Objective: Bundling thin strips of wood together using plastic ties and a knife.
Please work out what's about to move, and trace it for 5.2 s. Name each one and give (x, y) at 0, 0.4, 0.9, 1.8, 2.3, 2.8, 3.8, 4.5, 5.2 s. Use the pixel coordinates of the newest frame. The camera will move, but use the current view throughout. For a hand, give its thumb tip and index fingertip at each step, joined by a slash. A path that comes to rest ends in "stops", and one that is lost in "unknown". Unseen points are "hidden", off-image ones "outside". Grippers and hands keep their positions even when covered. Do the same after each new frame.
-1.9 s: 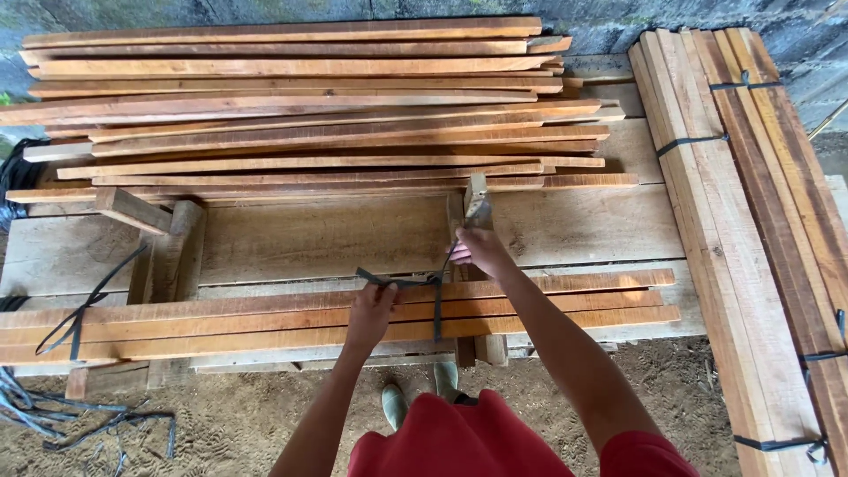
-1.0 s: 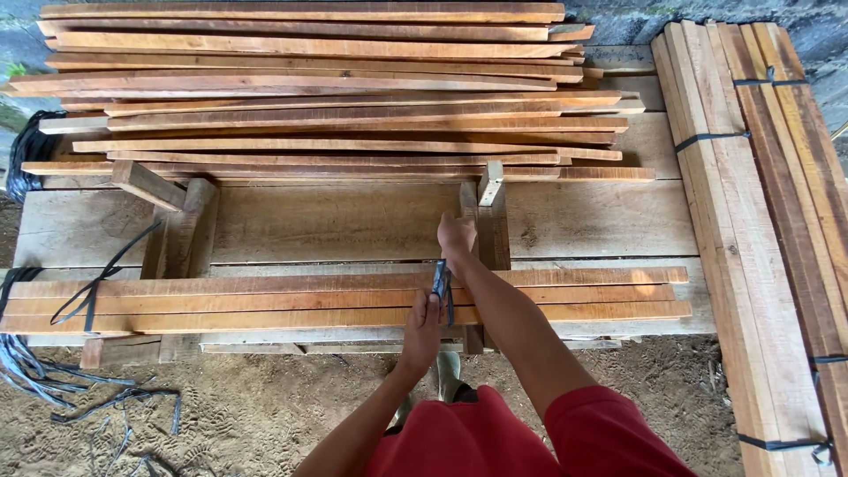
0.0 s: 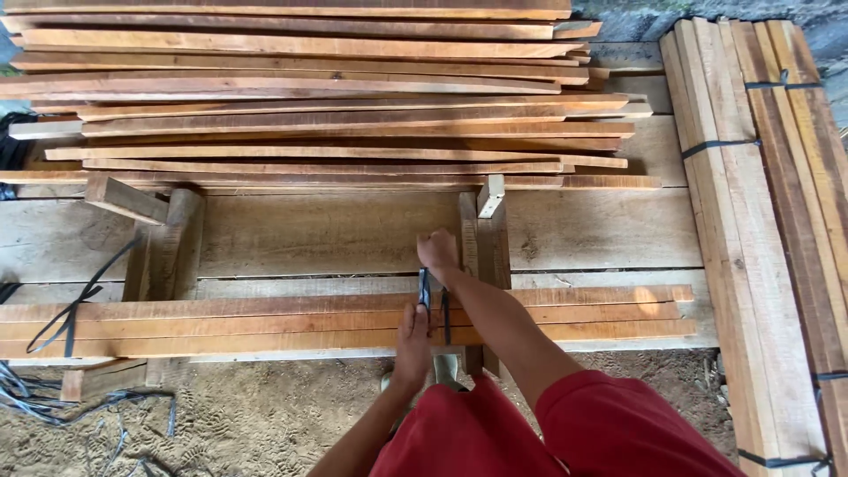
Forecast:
black plastic tie: (437, 299) (445, 313) (453, 308) (441, 300) (444, 306) (442, 295) stops
left hand: (418, 307)/(430, 324) (431, 327)/(442, 343) (457, 344)/(457, 343) (408, 255)/(413, 277) (419, 310)/(391, 293) (433, 286)/(434, 290) (456, 288)/(446, 283) (449, 285)/(446, 288) (444, 299)/(433, 281)
right hand: (424, 239)/(425, 252) (427, 236)/(430, 258) (421, 248)/(431, 266) (458, 310)/(447, 311) (456, 312)/(445, 310) (455, 302)/(448, 304) (433, 244)/(423, 253) (449, 291)/(449, 282) (472, 278)/(467, 272)

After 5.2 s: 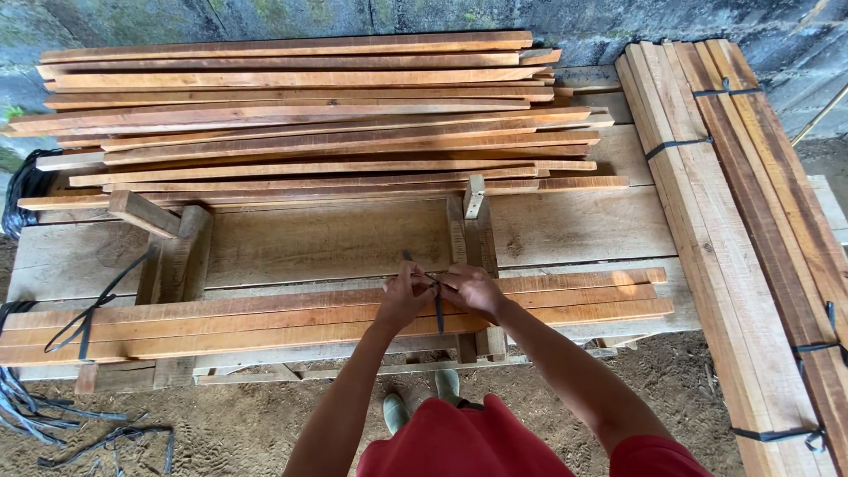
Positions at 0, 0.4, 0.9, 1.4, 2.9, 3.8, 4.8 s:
bundle of orange wood strips: (334, 317) (334, 317) (334, 317) (334, 317) (334, 317) (328, 317) (285, 320)
black plastic tie: (436, 286) (435, 286) (435, 288) (434, 281) (432, 289) (447, 287) (416, 296)
left hand: (433, 293)/(422, 277) (433, 286)/(417, 283) (431, 288)/(427, 285) (438, 290)/(432, 281) (439, 302)/(440, 309) (275, 294)/(260, 300) (235, 356)/(221, 290)
right hand: (459, 274)/(454, 269) (437, 284)/(437, 285) (440, 280)/(441, 284) (436, 278)/(439, 282) (426, 260)/(420, 260) (383, 262)/(394, 262) (343, 342)/(349, 281)

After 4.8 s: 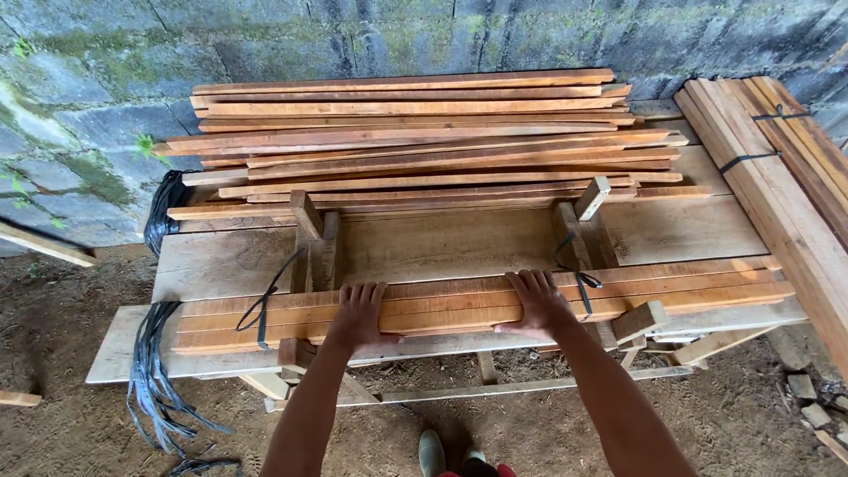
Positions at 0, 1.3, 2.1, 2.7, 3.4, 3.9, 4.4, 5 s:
bundle of orange wood strips: (466, 303) (455, 278) (457, 275) (460, 273) (464, 271) (485, 275) (523, 269) (515, 270)
black plastic tie: (580, 281) (575, 262) (579, 265) hidden hidden hidden hidden (568, 265)
left hand: (401, 345)/(384, 284) (389, 288)/(372, 282) (406, 302)/(405, 267) (338, 307)/(336, 270) (340, 306)/(333, 269) (471, 299)/(459, 262) (627, 288)/(611, 237) (617, 283)/(612, 250)
right hand: (500, 332)/(506, 273) (493, 275)/(507, 271) (468, 294)/(462, 261) (542, 288)/(549, 251) (543, 286)/(549, 254) (565, 288)/(558, 252) (684, 282)/(675, 242) (701, 281)/(690, 246)

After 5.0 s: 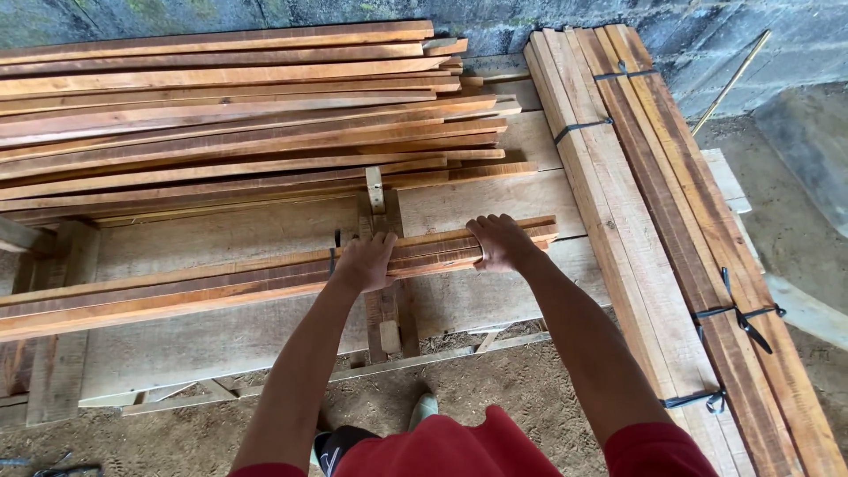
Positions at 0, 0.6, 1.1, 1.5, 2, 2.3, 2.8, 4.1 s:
bundle of orange wood strips: (219, 285) (212, 292) (199, 285) (216, 282) (208, 282) (199, 284) (185, 292) (102, 321)
black plastic tie: (333, 261) (338, 249) (330, 276) (325, 258) (319, 258) (316, 260) (297, 273) (131, 316)
left hand: (392, 276)/(388, 239) (394, 287)/(392, 231) (236, 308)/(223, 247) (131, 319)/(128, 270) (127, 318)/(116, 284) (135, 319)/(117, 279) (116, 321)/(118, 279) outside
right hand: (479, 267)/(471, 229) (445, 286)/(452, 224) (301, 308)/(307, 236) (244, 302)/(262, 254) (250, 298)/(271, 260) (247, 296)/(263, 256) (200, 312)/(226, 269) outside

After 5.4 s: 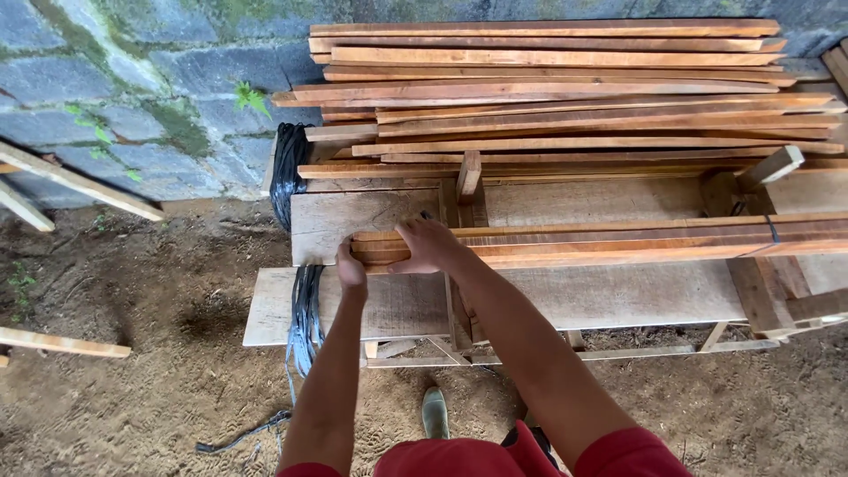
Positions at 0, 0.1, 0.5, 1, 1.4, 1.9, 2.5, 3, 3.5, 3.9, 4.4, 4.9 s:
bundle of orange wood strips: (656, 241) (654, 238) (673, 246) (641, 233) (637, 222) (630, 203) (626, 201) (619, 215) (634, 214) (634, 214) (637, 211) (634, 217)
black plastic tie: (772, 231) (773, 231) (799, 237) (795, 223) (777, 214) (755, 194) (753, 186) (753, 208) (789, 213) (766, 196) (768, 182) (769, 189)
left hand: (349, 236)/(355, 231) (348, 235)/(348, 239) (406, 226)/(408, 223) (593, 256)/(578, 213) (589, 223)/(572, 191) (579, 210)/(571, 181) (512, 209)/(543, 189) (493, 244)/(528, 202) (510, 244)/(511, 202) (595, 235)/(590, 196) (499, 239)/(502, 206) (508, 246)/(501, 211)
right hand: (387, 272)/(398, 229) (400, 272)/(397, 224) (512, 271)/(505, 223) (644, 253)/(662, 212) (639, 222)/(643, 194) (623, 208)/(634, 171) (692, 216)/(688, 175) (700, 233)/(690, 190) (700, 229)/(696, 188) (637, 231)/(641, 196) (697, 225)/(697, 184) (699, 228)/(699, 193)

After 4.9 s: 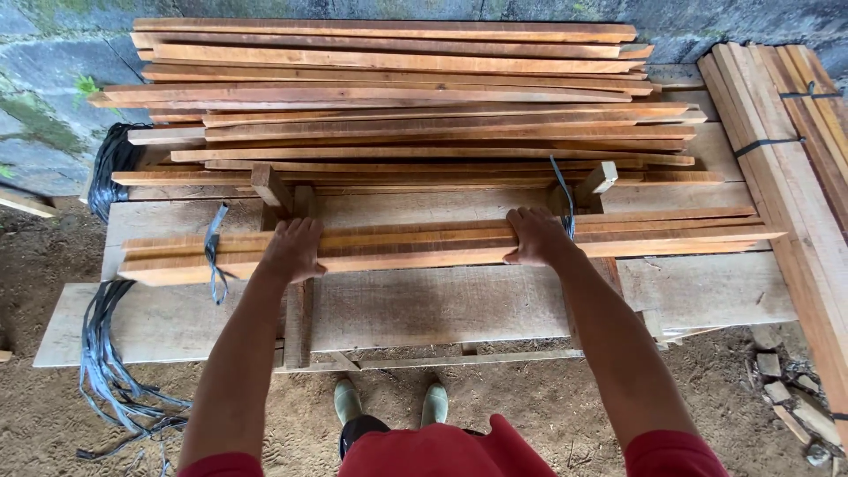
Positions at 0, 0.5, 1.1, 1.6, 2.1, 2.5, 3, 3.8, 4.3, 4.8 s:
bundle of orange wood strips: (448, 245) (446, 263) (445, 246) (453, 241) (446, 242) (445, 246) (444, 244) (448, 240) (449, 242) (457, 241)
black plastic tie: (570, 223) (565, 226) (554, 229) (554, 226) (553, 225) (550, 229) (556, 228) (550, 224) (558, 226) (560, 222)
left hand: (323, 272)/(314, 235) (318, 291)/(321, 238) (312, 265)/(328, 231) (342, 268)/(331, 239) (344, 271)/(330, 238) (357, 286)/(330, 242) (466, 276)/(449, 217) (507, 269)/(510, 224) (505, 269)/(520, 217) (371, 278)/(370, 219)
right hand: (508, 260)/(512, 223) (504, 282)/(503, 230) (495, 263)/(506, 221) (494, 258)/(506, 222) (492, 258)/(505, 221) (491, 266)/(502, 225) (589, 274)/(588, 230) (632, 263)/(614, 213) (610, 266)/(605, 210) (493, 270)/(480, 209)

